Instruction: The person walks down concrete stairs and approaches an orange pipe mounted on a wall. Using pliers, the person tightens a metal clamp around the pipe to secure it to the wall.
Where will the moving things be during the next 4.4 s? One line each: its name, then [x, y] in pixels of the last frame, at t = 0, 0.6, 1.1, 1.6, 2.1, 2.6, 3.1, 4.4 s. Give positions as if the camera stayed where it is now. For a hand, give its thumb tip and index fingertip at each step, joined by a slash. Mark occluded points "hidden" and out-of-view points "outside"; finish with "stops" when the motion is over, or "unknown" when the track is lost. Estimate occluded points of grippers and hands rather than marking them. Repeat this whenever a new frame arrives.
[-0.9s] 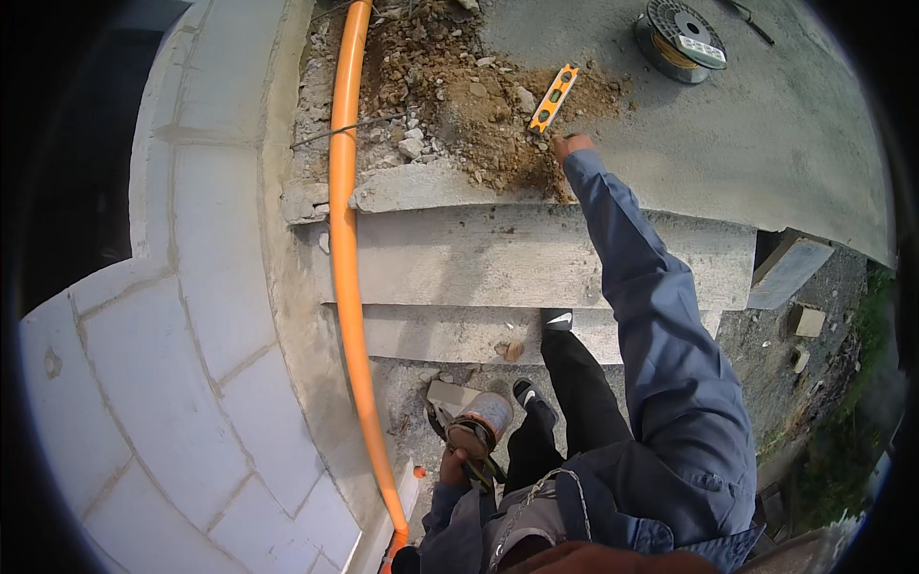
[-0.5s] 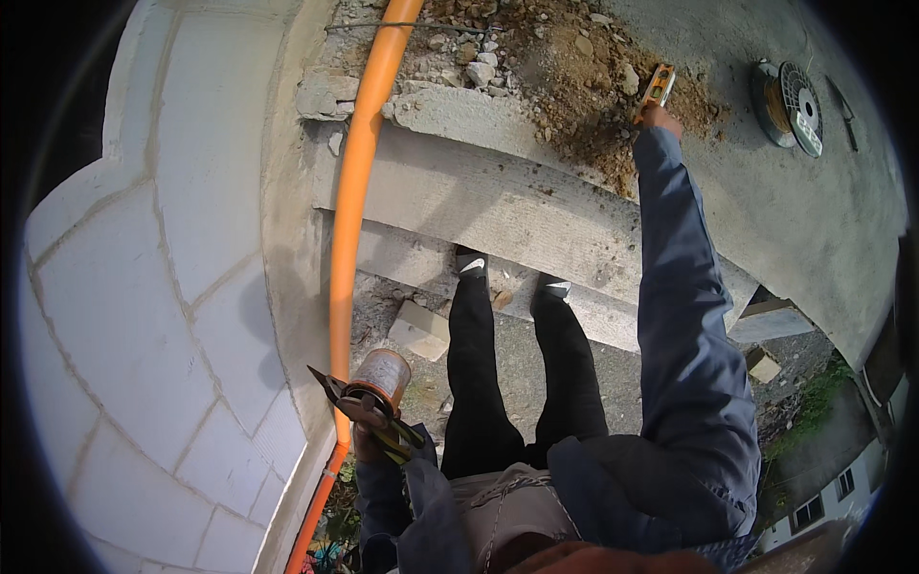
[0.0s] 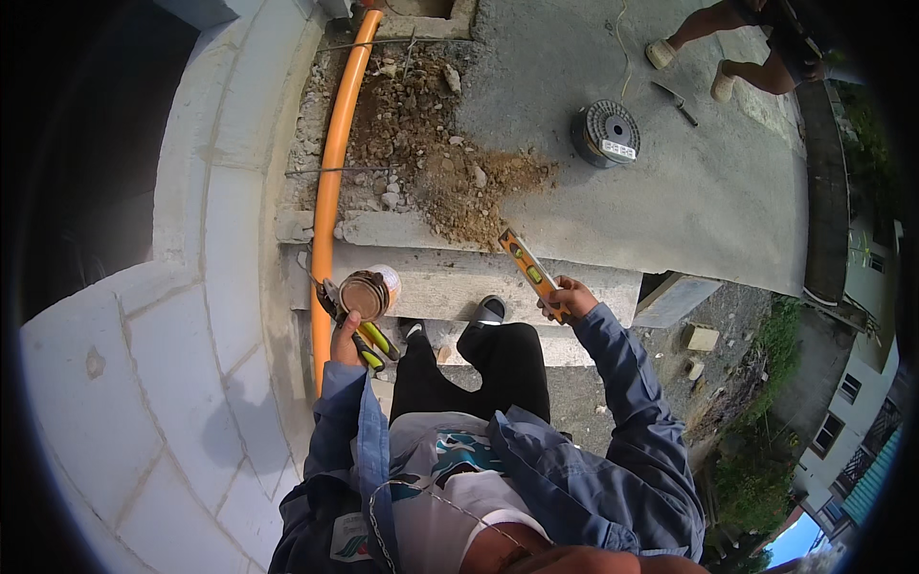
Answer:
orange spirit level: [533, 273] [637, 276] [692, 264] [725, 269] [725, 286] [722, 278] [747, 155] [667, 130]
tin can with yellow-handled pliers and tools: [366, 304] [349, 191] [413, 74] outside [516, 6] outside outside [689, 51]
left hand: [350, 316]/[358, 303] [327, 200]/[345, 198] [393, 62]/[400, 83] outside outside/[501, 13] outside outside [692, 35]/[681, 46]
right hand: [544, 297]/[545, 286] [624, 292]/[629, 306] [681, 285]/[686, 293] [707, 282]/[703, 301] [711, 301]/[709, 318] [711, 290]/[707, 309] [736, 168]/[733, 183] [668, 140]/[663, 140]

